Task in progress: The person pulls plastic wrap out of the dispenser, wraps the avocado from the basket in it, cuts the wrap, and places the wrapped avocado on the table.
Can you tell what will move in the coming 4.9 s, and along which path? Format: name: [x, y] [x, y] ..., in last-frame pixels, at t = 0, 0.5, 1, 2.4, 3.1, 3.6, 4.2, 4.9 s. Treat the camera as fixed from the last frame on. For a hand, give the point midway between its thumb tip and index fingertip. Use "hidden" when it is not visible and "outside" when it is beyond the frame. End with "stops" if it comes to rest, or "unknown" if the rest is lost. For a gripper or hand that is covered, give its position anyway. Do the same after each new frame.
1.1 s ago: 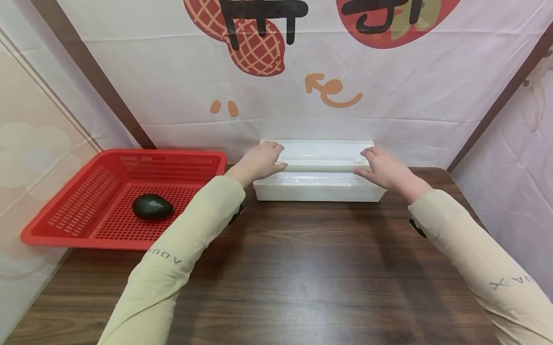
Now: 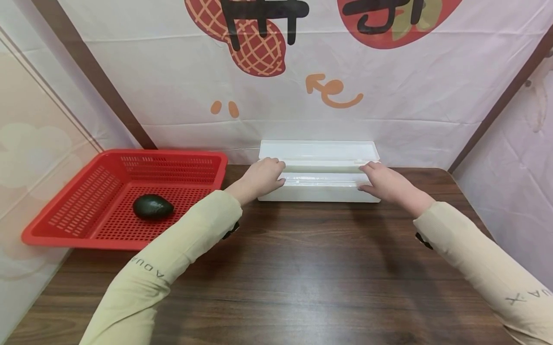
left hand: [271, 175] [266, 181] [262, 185] [260, 184] [260, 181] [259, 180] [260, 173] [259, 168]
right hand: [349, 177] [352, 184] [354, 186] [356, 185] [357, 182] [359, 178] [360, 175] [361, 170]

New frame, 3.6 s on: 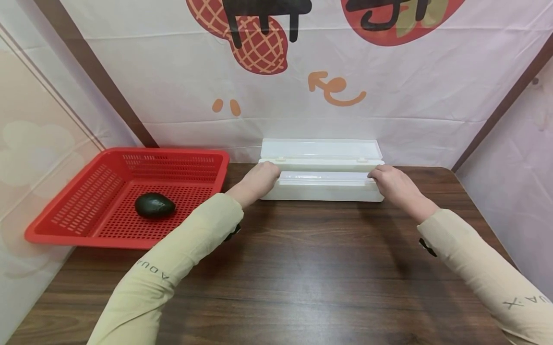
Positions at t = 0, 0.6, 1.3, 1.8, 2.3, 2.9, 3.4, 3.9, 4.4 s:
left hand: [261, 179] [262, 172] [261, 167] [260, 164] [260, 162] [258, 161] [257, 159] stops
right hand: [362, 177] [363, 174] [364, 169] [364, 166] [366, 165] [366, 163] [366, 161] stops

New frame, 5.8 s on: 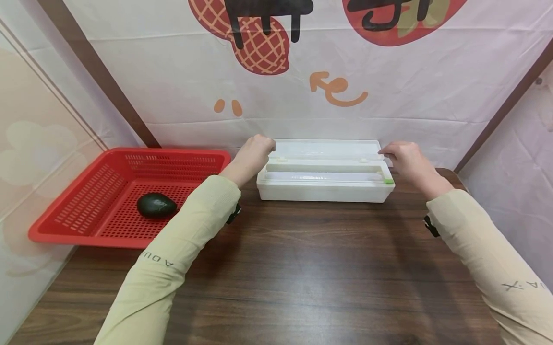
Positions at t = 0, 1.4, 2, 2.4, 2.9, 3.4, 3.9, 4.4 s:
left hand: [259, 150] [258, 145] [258, 143] [258, 142] stops
right hand: [373, 154] [374, 149] [375, 147] [376, 147] [376, 144] stops

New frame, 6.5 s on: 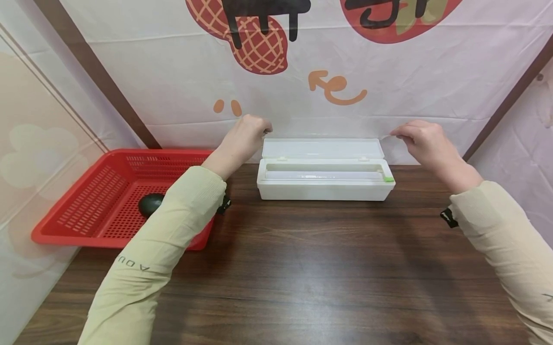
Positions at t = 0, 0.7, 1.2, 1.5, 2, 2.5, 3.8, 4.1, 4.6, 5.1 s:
clear plastic wrap: [328, 154] [328, 153] [329, 152] [328, 151] [329, 150] [329, 149] [330, 146] stops
left hand: [255, 132] [254, 132] [254, 131] [254, 129] [255, 127] [255, 126] [255, 119] stops
right hand: [385, 134] [385, 132] [387, 130] [388, 129] [391, 127] [393, 126] [398, 121] [398, 119] [400, 118] [402, 117]

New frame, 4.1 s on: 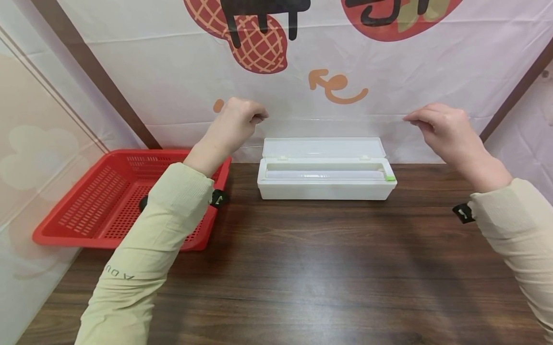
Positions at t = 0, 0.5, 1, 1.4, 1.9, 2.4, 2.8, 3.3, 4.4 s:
left hand: [254, 119] [253, 117] [254, 115] [253, 112] [252, 111] [250, 109] [249, 107] [249, 104] [247, 100]
right hand: [399, 119] [402, 117] [403, 116] [406, 116] [407, 114] [409, 111] [411, 110] [414, 107] [420, 102]

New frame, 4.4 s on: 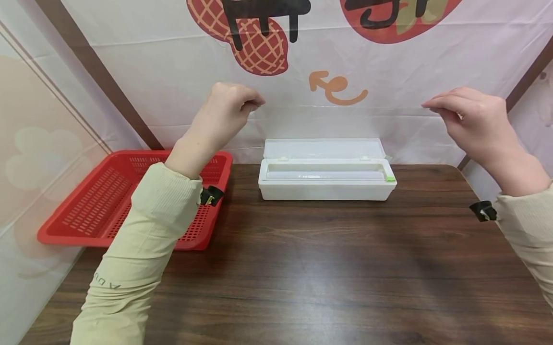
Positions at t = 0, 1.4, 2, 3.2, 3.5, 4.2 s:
right hand: [417, 105] [428, 107] [431, 106] [445, 106] [448, 106] [454, 112]

